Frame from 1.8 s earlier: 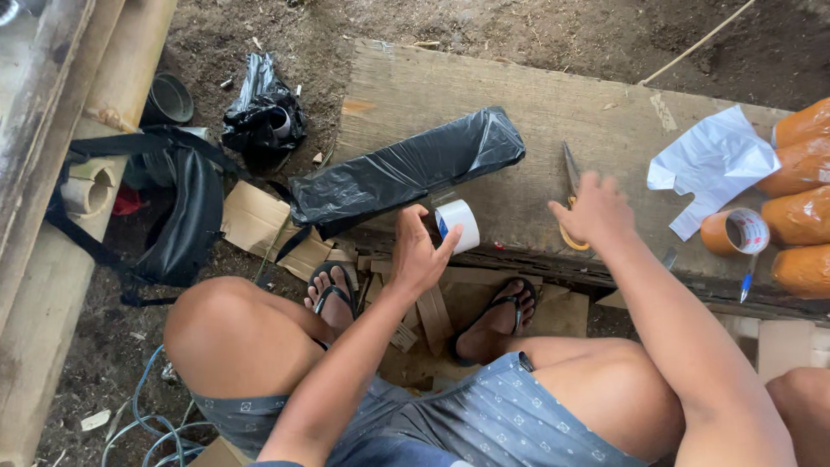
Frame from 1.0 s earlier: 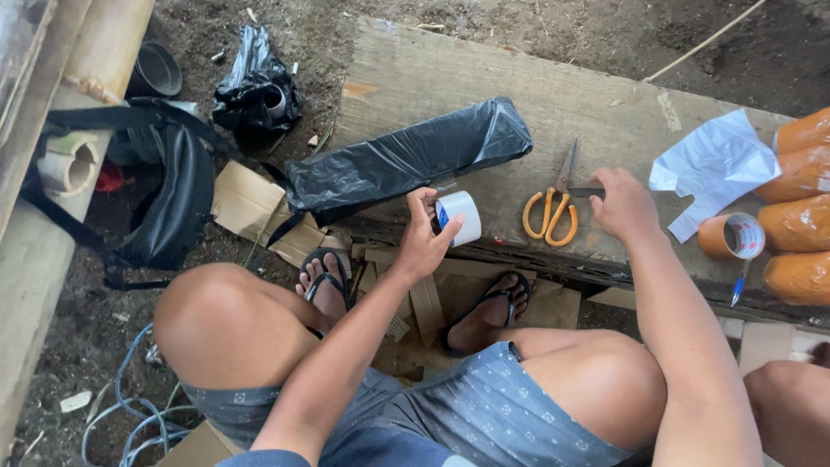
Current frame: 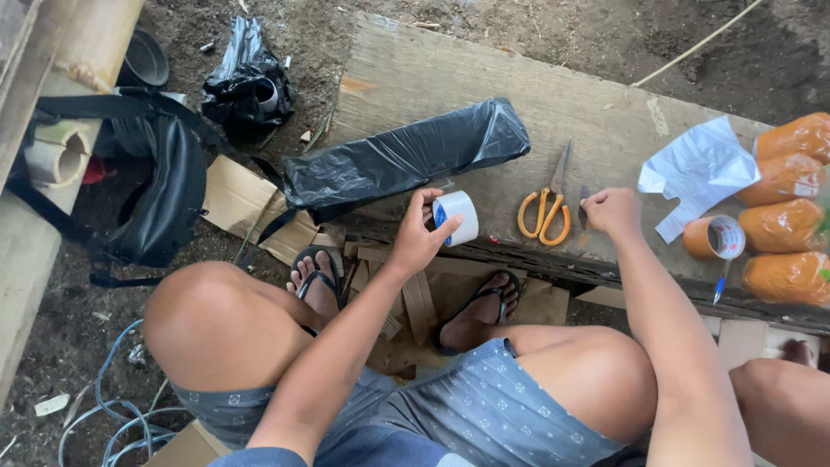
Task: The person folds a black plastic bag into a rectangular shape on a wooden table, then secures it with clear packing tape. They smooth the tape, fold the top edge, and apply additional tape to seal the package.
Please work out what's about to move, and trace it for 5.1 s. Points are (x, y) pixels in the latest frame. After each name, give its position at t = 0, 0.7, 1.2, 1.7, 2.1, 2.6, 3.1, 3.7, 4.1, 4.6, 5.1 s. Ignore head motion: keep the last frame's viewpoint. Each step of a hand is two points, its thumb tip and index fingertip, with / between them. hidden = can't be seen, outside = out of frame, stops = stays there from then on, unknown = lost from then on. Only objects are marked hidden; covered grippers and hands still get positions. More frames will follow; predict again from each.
black plastic-wrapped package: (407, 157) (407, 157) (407, 157) (407, 157) (406, 154) (471, 142) (481, 133) (483, 129) stops
clear tape roll with blue core: (455, 218) (455, 219) (455, 219) (462, 274) (341, 302) (274, 158) (331, 178) (460, 200) (480, 209) (474, 214) (467, 215)
small dark cutter blade: (584, 208) (491, 182) (495, 191) (498, 199) stops
left hand: (461, 218)/(443, 193) (465, 221)/(435, 191) (465, 219)/(448, 194) (482, 277)/(466, 261) (358, 323)/(347, 277) (299, 170)/(272, 129) (344, 195)/(350, 129) (453, 166)/(442, 138) (478, 177)/(473, 136) (470, 163)/(465, 123) (452, 149)/(472, 126)
right hand: (576, 197)/(586, 198) (508, 189)/(495, 180) (480, 192)/(479, 192) (465, 182)/(475, 148) (439, 190)/(408, 111) (515, 157)/(454, 96) (427, 216)/(396, 194) (463, 233)/(467, 215) (487, 203)/(475, 209) (476, 196)/(465, 208) (470, 196)/(460, 208)

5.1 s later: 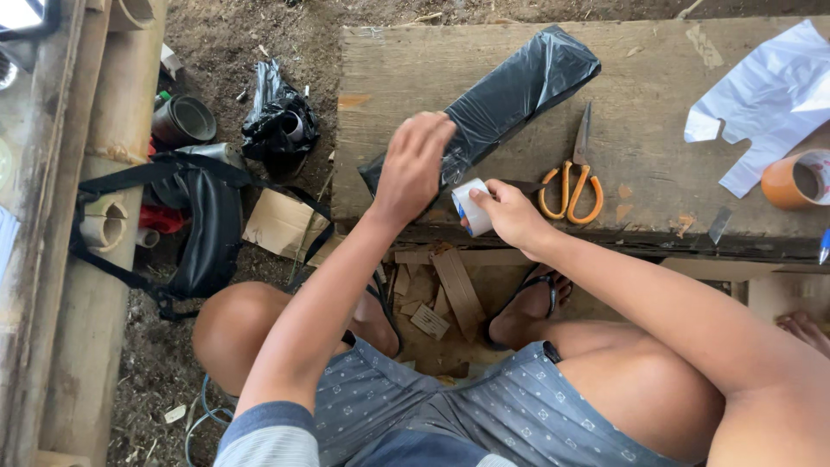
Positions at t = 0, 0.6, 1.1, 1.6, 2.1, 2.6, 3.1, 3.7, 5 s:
black plastic-wrapped package: (482, 112) (476, 120) (476, 118) (478, 114) (479, 117) (471, 120) stops
left hand: (441, 145)/(452, 117) (437, 199)/(431, 165) (432, 215)/(437, 190) (428, 198)/(435, 174) (428, 192)/(428, 173) (413, 188)/(403, 172) (466, 169)/(446, 115) (458, 171)/(440, 140) (481, 208)/(449, 185)
right hand: (473, 188)/(466, 201) (477, 185)/(473, 197) (481, 176)/(474, 189) (480, 182)/(472, 195) (473, 187)/(460, 188) (458, 173)/(453, 179) (467, 197)/(473, 202) (477, 195)/(485, 206) (509, 165)/(498, 162)

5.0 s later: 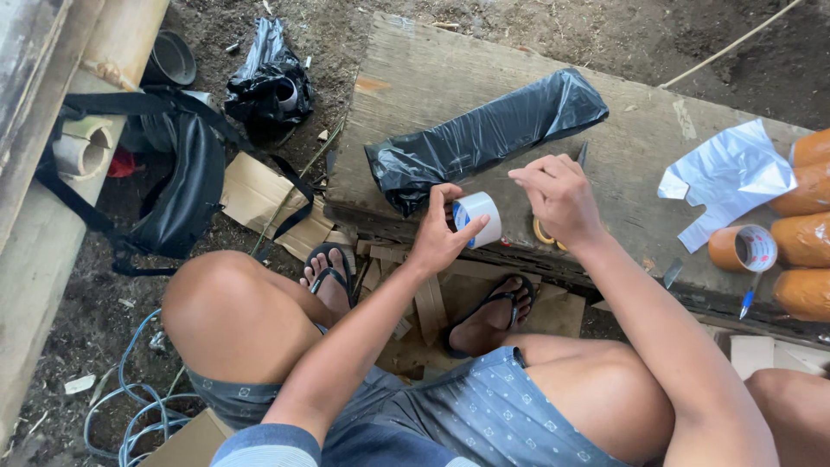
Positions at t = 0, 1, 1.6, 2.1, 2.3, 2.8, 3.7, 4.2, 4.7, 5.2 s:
black plastic-wrapped package: (486, 137) (485, 139) (482, 136) (480, 135) (432, 143) (412, 139) (409, 143) stops
clear tape roll with blue core: (476, 219) (477, 225) (409, 289) (327, 275) (340, 282) (352, 264) (484, 155) (507, 190) (511, 181) (507, 188)
left hand: (486, 218)/(458, 189) (493, 215)/(469, 203) (417, 302)/(431, 278) (347, 288)/(341, 263) (361, 295)/(361, 272) (370, 283)/(371, 245) (496, 156)/(476, 93) (501, 153)/(487, 135) (510, 129)/(505, 109) (482, 174)/(517, 132)
right hand: (524, 183)/(515, 178) (458, 181)/(436, 133) (449, 193)/(434, 112) (487, 171)/(444, 97) (440, 171)/(386, 104) (517, 186)/(500, 139) (512, 176)/(518, 161) (520, 196)/(510, 192) (518, 165)/(515, 178) (512, 168)/(508, 182)

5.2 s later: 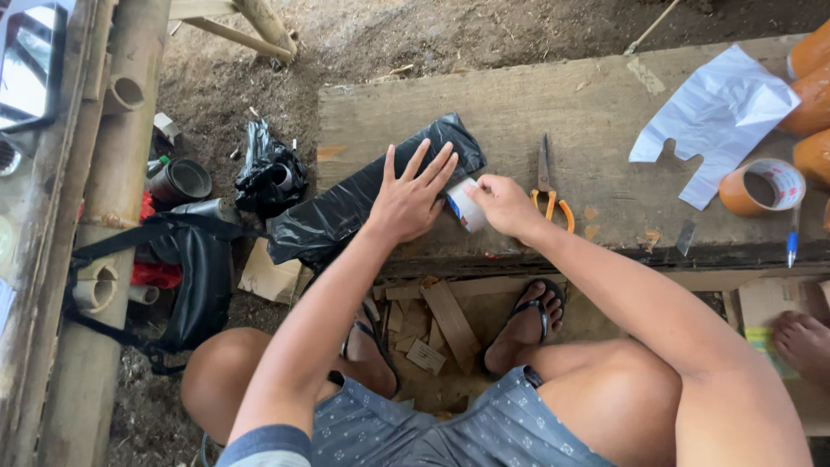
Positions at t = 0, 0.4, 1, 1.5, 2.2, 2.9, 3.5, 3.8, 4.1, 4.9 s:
clear tape roll with blue core: (468, 205) (473, 191) (452, 148) (447, 146) (472, 184) (480, 200) (490, 203) (484, 203) (477, 196) (481, 211)
small dark cutter blade: (475, 212) (475, 212) (475, 212) (475, 212) (475, 212) hidden hidden hidden hidden (484, 157)
left hand: (439, 201)/(451, 154) (421, 204)/(409, 127) (428, 198)/(422, 162) (437, 189)/(421, 146) (434, 197)/(423, 157) (467, 129)/(440, 99) (450, 157)/(434, 133) (467, 182)/(467, 161) (445, 175)/(454, 160) (478, 199)/(453, 160)
right hand: (464, 186)/(469, 199) (474, 170)/(470, 185) (455, 128)/(446, 137) (450, 120)/(446, 137) (473, 163)/(472, 176) (478, 178)/(480, 192) (496, 183)/(490, 196) (509, 166)/(498, 180) (498, 210)/(482, 198) (496, 158)/(484, 149)

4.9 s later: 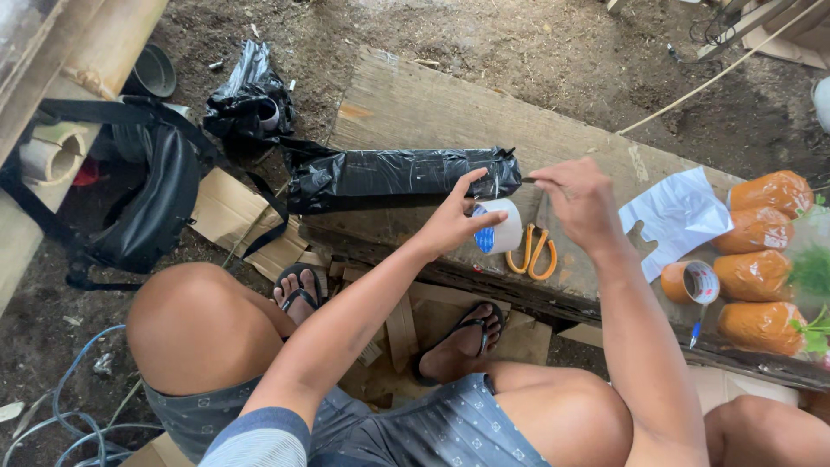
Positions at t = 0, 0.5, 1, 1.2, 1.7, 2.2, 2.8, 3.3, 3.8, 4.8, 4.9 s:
black plastic-wrapped package: (402, 178) (402, 178) (402, 178) (409, 174) (405, 175) (528, 72) (466, 140) (490, 143) (468, 170) (487, 141) (484, 137)
clear tape roll with blue core: (497, 227) (497, 222) (480, 245) (431, 289) (309, 296) (330, 251) (358, 191) stops
small dark cutter blade: (529, 180) (508, 192) hidden hidden hidden hidden hidden hidden hidden hidden hidden
left hand: (504, 215)/(485, 171) (499, 209)/(489, 178) (499, 240)/(491, 224) (453, 300)/(447, 287) (330, 305)/(331, 285) (364, 211)/(386, 184) (461, 232)/(409, 115) (482, 216)/(453, 116) (444, 217)/(466, 82) (456, 62)/(461, 56) (474, 48)/(484, 6)
right hand: (541, 186)/(535, 173) (521, 193)/(509, 189) (528, 166)/(544, 153) (466, 186)/(465, 133) (417, 210)/(408, 141) (497, 142)/(518, 84) (440, 227)/(488, 156) (456, 217)/(515, 149) (584, 143)/(581, 110) (570, 82)/(559, 35) (569, 80)/(557, 33)

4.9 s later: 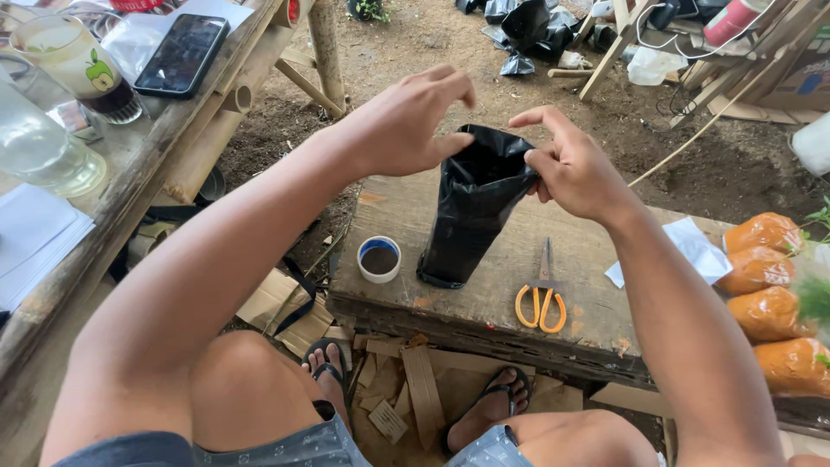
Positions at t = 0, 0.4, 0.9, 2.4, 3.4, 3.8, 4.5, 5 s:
black plastic-wrapped package: (475, 205) (477, 201) (483, 209) (477, 237) (472, 228) (479, 225) (478, 226) (474, 236)
left hand: (455, 143)/(458, 116) (504, 98)/(488, 97) (459, 155)/(437, 175) (465, 264)/(480, 219) (450, 157)/(444, 130) (454, 159)/(461, 123) (477, 171)/(463, 158) (480, 177)/(482, 172)
right hand: (527, 157)/(514, 127) (540, 136)/(536, 102) (550, 163)/(551, 123) (494, 255)/(506, 244) (556, 147)/(563, 115) (549, 197)/(542, 143) (516, 175)/(516, 149) (521, 183)/(494, 183)

